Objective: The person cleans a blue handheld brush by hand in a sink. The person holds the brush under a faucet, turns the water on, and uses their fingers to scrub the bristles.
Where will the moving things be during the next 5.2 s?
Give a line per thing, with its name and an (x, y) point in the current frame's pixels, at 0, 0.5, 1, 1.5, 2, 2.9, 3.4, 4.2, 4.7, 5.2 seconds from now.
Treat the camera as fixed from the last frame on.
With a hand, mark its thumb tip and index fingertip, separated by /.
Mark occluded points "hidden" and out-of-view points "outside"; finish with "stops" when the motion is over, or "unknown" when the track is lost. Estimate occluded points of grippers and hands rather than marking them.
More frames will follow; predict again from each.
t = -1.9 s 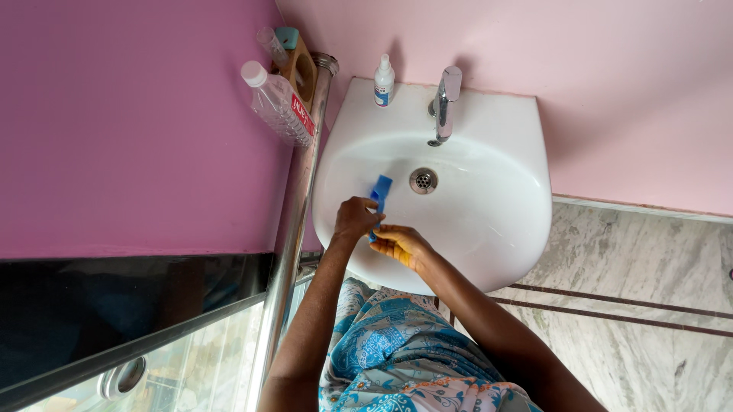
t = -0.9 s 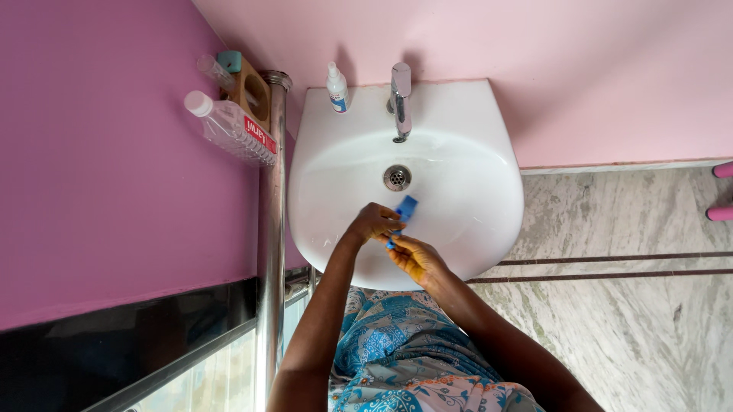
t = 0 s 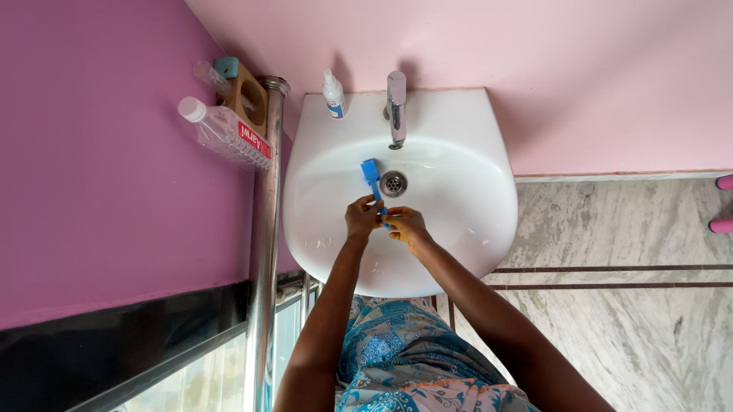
blue plastic brush: (377, 192) (423, 194) (409, 190) (442, 211) (432, 226) (376, 201) (349, 214) (376, 172) (402, 167) (440, 157)
left hand: (382, 203)/(378, 198) (423, 202)/(422, 199) (409, 199)/(408, 196) (443, 219)/(438, 217) (437, 232)/(431, 229) (379, 210)/(373, 206) (353, 225)/(347, 221) (381, 190)/(377, 183) (405, 182)/(401, 175) (443, 174)/(438, 167)
right hand: (383, 217)/(386, 216) (425, 218)/(428, 217) (412, 214)/(415, 213) (439, 234)/(441, 234) (433, 247)/(433, 249) (378, 223)/(378, 223) (354, 241)/(352, 240) (382, 208)/(383, 204) (405, 201)/(406, 197) (442, 193)/(440, 190)

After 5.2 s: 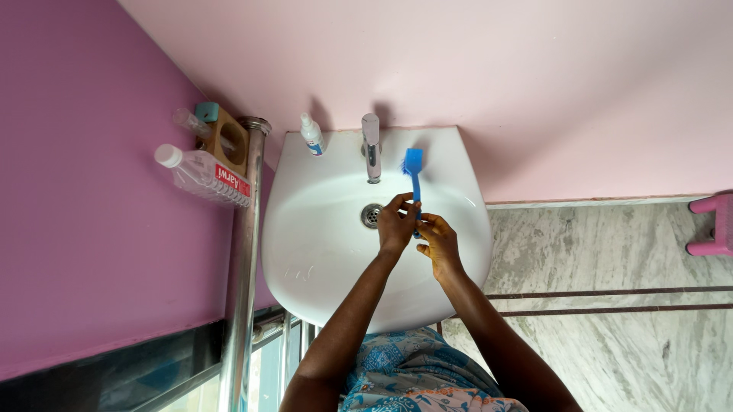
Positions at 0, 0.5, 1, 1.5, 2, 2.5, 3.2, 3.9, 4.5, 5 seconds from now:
blue plastic brush: (416, 188) (436, 166) (439, 167) (486, 166) (464, 173) (470, 203) (389, 219) (372, 241) (390, 240) (381, 240)
chrome faucet lever: (370, 128) (370, 128) (370, 128) (370, 128) (370, 128) (370, 128) (370, 128) (370, 128) (370, 128) (386, 123)
left hand: (418, 204)/(415, 197) (432, 183)/(427, 177) (432, 191)/(427, 184) (472, 189)/(468, 182) (453, 193)/(448, 185) (460, 220)/(457, 211) (395, 225)/(392, 217) (384, 242)/(381, 238) (397, 252)/(391, 247) (378, 173)/(389, 169)
right hand: (418, 222)/(418, 219) (432, 199)/(432, 197) (434, 208)/(433, 205) (470, 207)/(468, 205) (453, 211)/(451, 209) (456, 236)/(455, 233) (395, 241)/(395, 238) (387, 258)/(388, 255) (405, 215)/(402, 209) (389, 124)/(394, 138)

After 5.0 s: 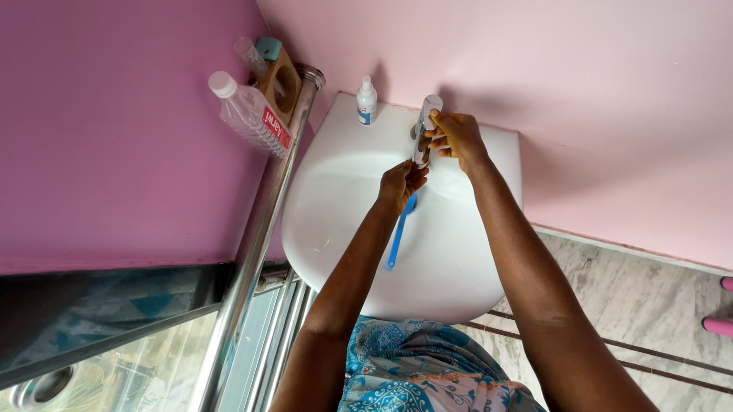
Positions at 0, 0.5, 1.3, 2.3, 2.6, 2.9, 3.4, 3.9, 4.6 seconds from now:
left hand: (406, 161)/(417, 160) (407, 163)/(420, 157) (408, 161)/(419, 158) (399, 162)/(411, 155) (399, 168)/(406, 154) (404, 171)/(413, 161) (394, 168)/(406, 159) (389, 167)/(400, 156) (368, 172)/(378, 165)
right hand: (433, 113)/(434, 129) (425, 116)/(423, 129) (432, 119)/(433, 131) (440, 163)/(427, 162) (417, 159)/(411, 161) (454, 163)/(443, 155) (430, 164)/(464, 131) (425, 153)/(415, 153) (379, 170)/(386, 142)

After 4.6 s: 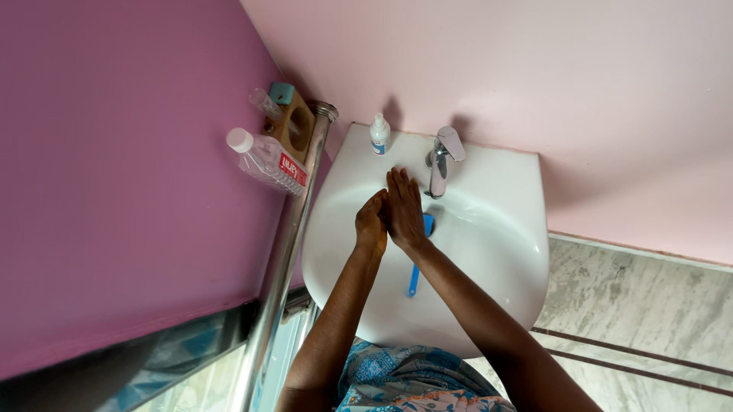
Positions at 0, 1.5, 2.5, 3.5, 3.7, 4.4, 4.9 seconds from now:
left hand: (376, 200)/(385, 191) (378, 200)/(390, 195) (383, 198)/(396, 193) (373, 232)/(367, 241) (365, 214)/(368, 215) (416, 267)/(413, 277) (431, 266)/(431, 270)
right hand: (386, 199)/(392, 172) (411, 206)/(407, 218) (433, 188)/(422, 190) (419, 182)/(409, 178) (394, 208)/(382, 213) (429, 214)/(419, 218) (438, 238)/(435, 245)

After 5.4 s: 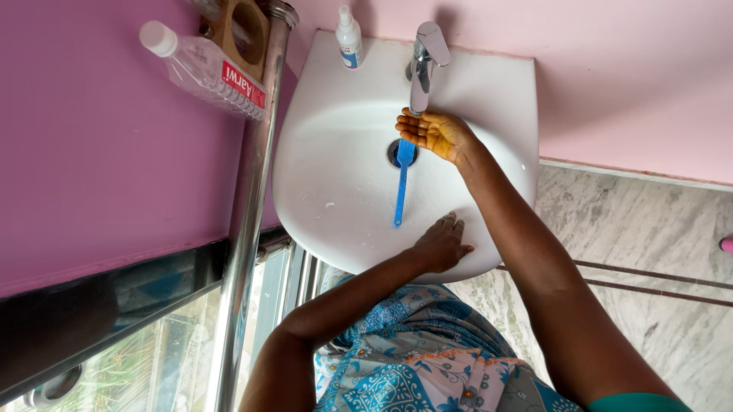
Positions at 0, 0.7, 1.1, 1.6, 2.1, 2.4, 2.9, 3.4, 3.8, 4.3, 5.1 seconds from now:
left hand: (472, 247)/(460, 219) (477, 210)/(451, 182) (477, 219)/(466, 191) (397, 139)/(407, 134) (381, 121)/(391, 115) (381, 114)/(386, 85) (397, 93)/(399, 55) (393, 98)/(384, 57) (368, 110)/(343, 74) (348, 108)/(313, 76) (347, 169)/(312, 134)
right hand: (419, 109)/(406, 113) (444, 140)/(436, 152) (414, 117)/(402, 120) (432, 111)/(417, 115) (424, 105)/(416, 98) (439, 72)/(410, 68) (438, 83)/(412, 76) (427, 67)/(398, 70) (413, 87)/(392, 83) (413, 90)/(395, 90) (414, 114)/(393, 101)

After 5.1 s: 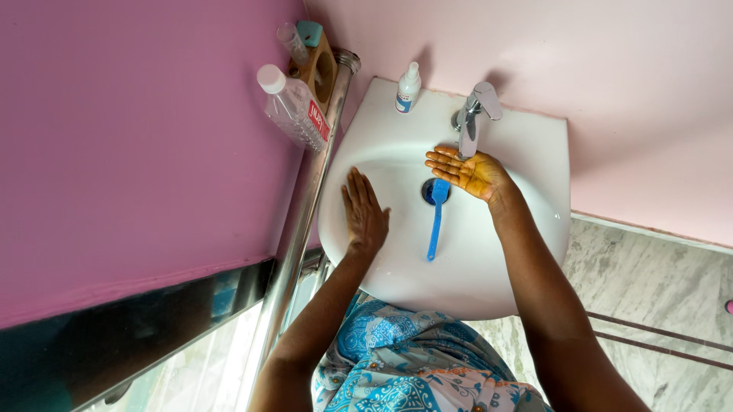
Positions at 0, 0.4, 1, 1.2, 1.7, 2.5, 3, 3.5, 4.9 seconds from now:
blue plastic brush: (438, 215) (438, 215) (438, 215) (438, 215) (438, 215) (438, 200) (452, 203) (439, 207) (439, 212)
left hand: (387, 204)/(360, 171) (402, 204)/(395, 175) (437, 185)/(437, 175) (438, 173)/(440, 166) (438, 180)/(439, 180) (447, 202)/(440, 207) (460, 204)/(454, 207) (450, 211)/(442, 213) (449, 215)/(441, 217)
right hand: (458, 163)/(438, 149) (468, 150)/(448, 158) (486, 147)/(476, 150) (525, 120)/(517, 114) (494, 112)/(491, 120) (439, 232)/(435, 239) (508, 175)/(539, 152) (466, 173)/(496, 138) (479, 192)/(504, 164)

